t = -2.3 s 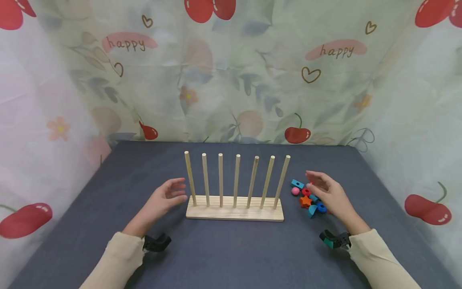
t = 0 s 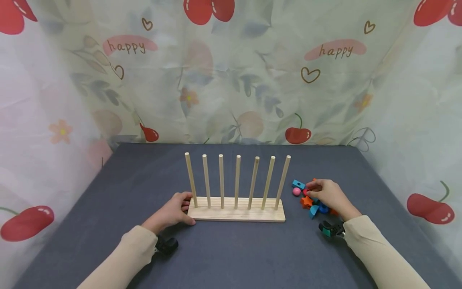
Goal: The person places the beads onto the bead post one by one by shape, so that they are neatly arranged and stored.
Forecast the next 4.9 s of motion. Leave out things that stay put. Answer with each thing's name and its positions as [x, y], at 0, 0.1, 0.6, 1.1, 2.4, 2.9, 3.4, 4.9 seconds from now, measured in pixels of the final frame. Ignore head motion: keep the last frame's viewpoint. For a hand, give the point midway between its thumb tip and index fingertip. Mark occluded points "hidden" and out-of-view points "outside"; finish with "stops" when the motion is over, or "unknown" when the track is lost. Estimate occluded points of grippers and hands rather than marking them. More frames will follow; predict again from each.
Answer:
red round bead: [306, 192] [306, 192] [307, 192] [306, 192] [307, 182] [305, 159] [287, 148] [223, 152]
right hand: [303, 189] [303, 189] [302, 191] [302, 191] [302, 180] [301, 158] [286, 148] [220, 152]

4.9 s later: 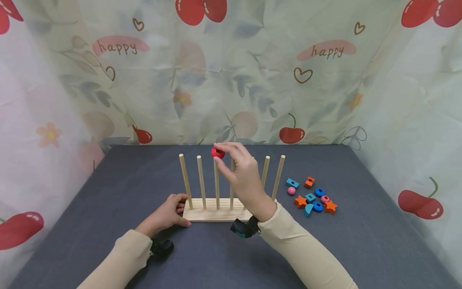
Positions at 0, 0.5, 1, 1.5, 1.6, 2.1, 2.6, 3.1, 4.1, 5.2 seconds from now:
red round bead: [217, 153] [215, 157] [217, 168] [218, 191] [218, 194] [218, 199] [218, 204] stops
right hand: [215, 153] [214, 155] [216, 165] [217, 187] [217, 190] [217, 195] [218, 199] [219, 201] [219, 198] [241, 153]

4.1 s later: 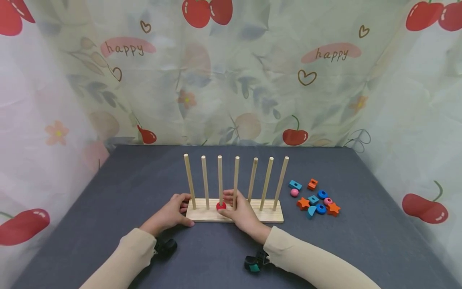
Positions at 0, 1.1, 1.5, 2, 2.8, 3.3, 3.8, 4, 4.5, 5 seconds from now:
blue round bead: [322, 194] [322, 194] [322, 194] [322, 194] [322, 194] [321, 194] [322, 193] [322, 193] [322, 180] [310, 161]
right hand: [222, 198] [245, 154] [286, 154] [319, 163] [316, 188] [316, 191] [316, 192] [315, 192] [314, 178] [303, 158]

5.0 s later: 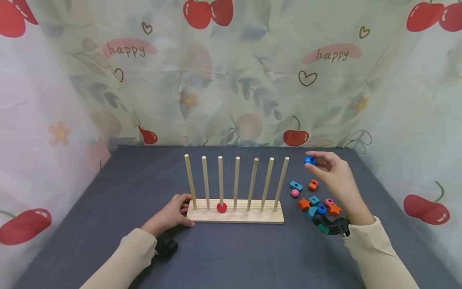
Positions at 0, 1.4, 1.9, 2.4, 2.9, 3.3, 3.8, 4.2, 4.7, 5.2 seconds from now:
blue round bead: [310, 161] [254, 140] [239, 150] [226, 153] [221, 155] [220, 160] [221, 175] [222, 194] [222, 202] [221, 203]
right hand: [303, 159] [252, 141] [236, 150] [224, 152] [219, 153] [222, 156] [221, 172] [222, 189] [222, 198] [222, 199]

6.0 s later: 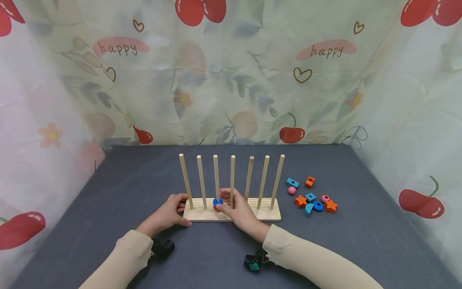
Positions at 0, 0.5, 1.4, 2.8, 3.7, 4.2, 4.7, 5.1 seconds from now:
blue round bead: [318, 206] [318, 206] [318, 206] [318, 206] [318, 206] [319, 201] [315, 183] [309, 167]
right hand: [219, 196] [226, 192] [246, 178] [316, 191] [312, 204] [313, 200] [310, 181] [303, 167]

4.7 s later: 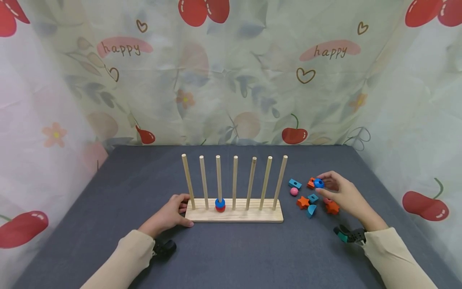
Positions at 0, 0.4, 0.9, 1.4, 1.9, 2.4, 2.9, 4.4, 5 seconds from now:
blue round bead: [318, 184] [313, 169] [299, 156] [282, 155] [269, 141] [245, 141] [228, 148] [221, 155] [219, 156]
right hand: [313, 182] [305, 168] [293, 156] [277, 154] [266, 139] [242, 140] [225, 147] [219, 154] [217, 154]

